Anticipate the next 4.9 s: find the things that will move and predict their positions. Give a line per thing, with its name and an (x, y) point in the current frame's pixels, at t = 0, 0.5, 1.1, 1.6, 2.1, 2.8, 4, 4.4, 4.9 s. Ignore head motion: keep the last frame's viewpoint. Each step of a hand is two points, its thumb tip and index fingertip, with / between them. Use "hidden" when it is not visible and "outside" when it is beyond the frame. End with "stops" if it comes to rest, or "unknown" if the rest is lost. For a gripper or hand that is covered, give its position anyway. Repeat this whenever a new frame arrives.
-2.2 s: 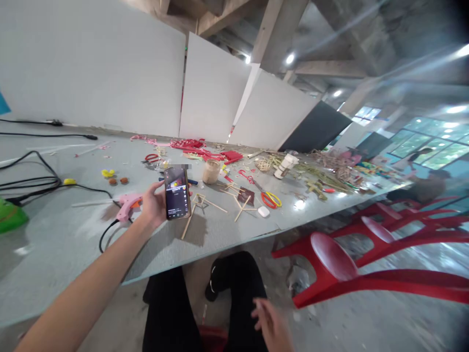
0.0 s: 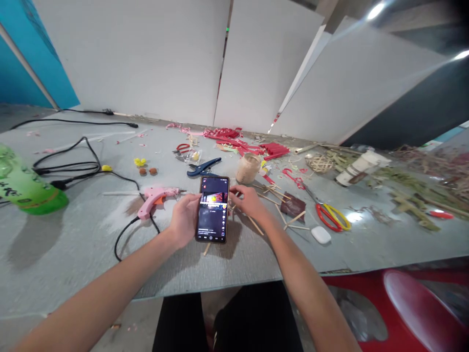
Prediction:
left hand: (203, 194)/(222, 196) (200, 195)/(218, 195) (203, 197)/(220, 197) (206, 200)/(221, 200) (204, 202)/(222, 200) (216, 201)/(223, 201) (217, 205)/(226, 203) (216, 204)/(228, 205) (202, 188)/(225, 203)
right hand: (227, 193)/(225, 195) (232, 187)/(231, 187) (237, 182)/(235, 182) (236, 186)/(234, 185) (231, 188)/(231, 188) (231, 189)/(229, 190) (230, 194)/(225, 192) stops

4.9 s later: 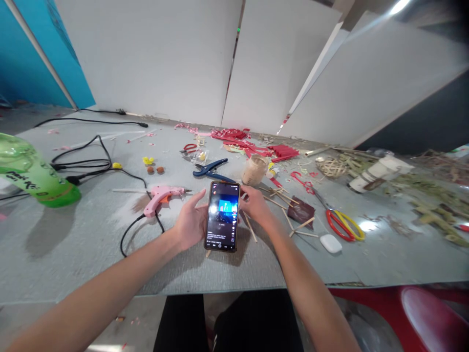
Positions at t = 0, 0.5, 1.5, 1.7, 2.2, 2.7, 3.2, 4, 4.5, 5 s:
left hand: (207, 189)/(231, 205) (213, 200)/(232, 207) (210, 194)/(231, 201) (210, 193)/(231, 201) (210, 192)/(234, 202) (210, 192)/(232, 201) (210, 192)/(232, 202) (211, 195)/(232, 205) (218, 200)/(233, 204) (212, 195)/(233, 203)
right hand: (235, 196)/(232, 196) (235, 196)/(232, 196) (236, 199)/(229, 181) (234, 205)/(228, 183) stops

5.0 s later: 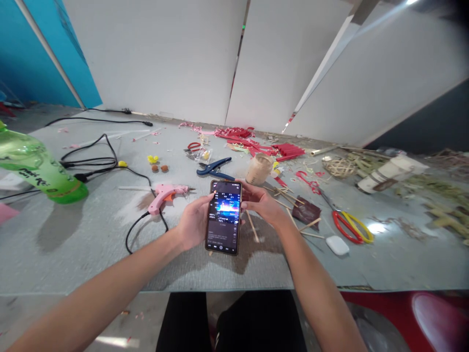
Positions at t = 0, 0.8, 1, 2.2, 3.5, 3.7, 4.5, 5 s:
black smartphone: (224, 217) (223, 216) (228, 216) (227, 233) (230, 227) (230, 222) stops
left hand: (216, 194)/(237, 202) (213, 193)/(234, 200) (217, 192)/(241, 203) (215, 207)/(241, 221) (231, 218)/(243, 221) (222, 211)/(244, 217) (219, 211)/(235, 212) (219, 211)/(235, 213)
right hand: (239, 207)/(232, 180) (239, 205)/(232, 179) (243, 206)/(235, 184) outside outside/(237, 349) (277, 199)/(262, 196) (232, 229)/(235, 193) (232, 226)/(236, 192)

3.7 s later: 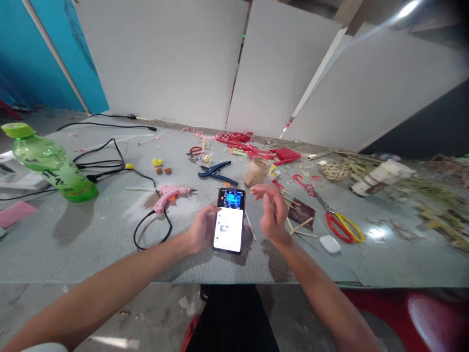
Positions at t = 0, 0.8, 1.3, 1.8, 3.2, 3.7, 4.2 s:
left hand: (223, 209)/(243, 216) (220, 210)/(235, 211) stops
right hand: (271, 198)/(258, 196) (231, 226)/(235, 193) (232, 224)/(235, 192) (232, 223)/(235, 192) (236, 223)/(234, 194) (234, 228)/(232, 195) (237, 228)/(233, 195)

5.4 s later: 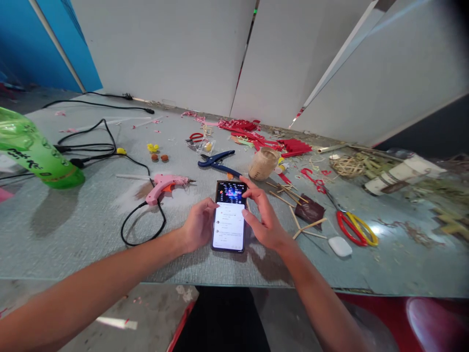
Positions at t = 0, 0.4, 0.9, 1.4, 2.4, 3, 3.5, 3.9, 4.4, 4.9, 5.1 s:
left hand: (220, 205)/(234, 208) (220, 207)/(233, 210) (226, 215)/(236, 211) (225, 213)/(235, 210) (225, 213)/(235, 209) (225, 212)/(236, 210) (224, 211)/(236, 209) (221, 211)/(236, 207) (222, 211)/(233, 208) (222, 217)/(233, 210) (226, 222)/(235, 210)
right hand: (244, 210)/(242, 197) (248, 209)/(251, 215) (247, 209)/(245, 212) (249, 211)/(248, 213) (249, 212)/(250, 214) (250, 212)/(251, 215) (249, 212)/(251, 215) (236, 218)/(240, 207) (244, 206)/(243, 206) stops

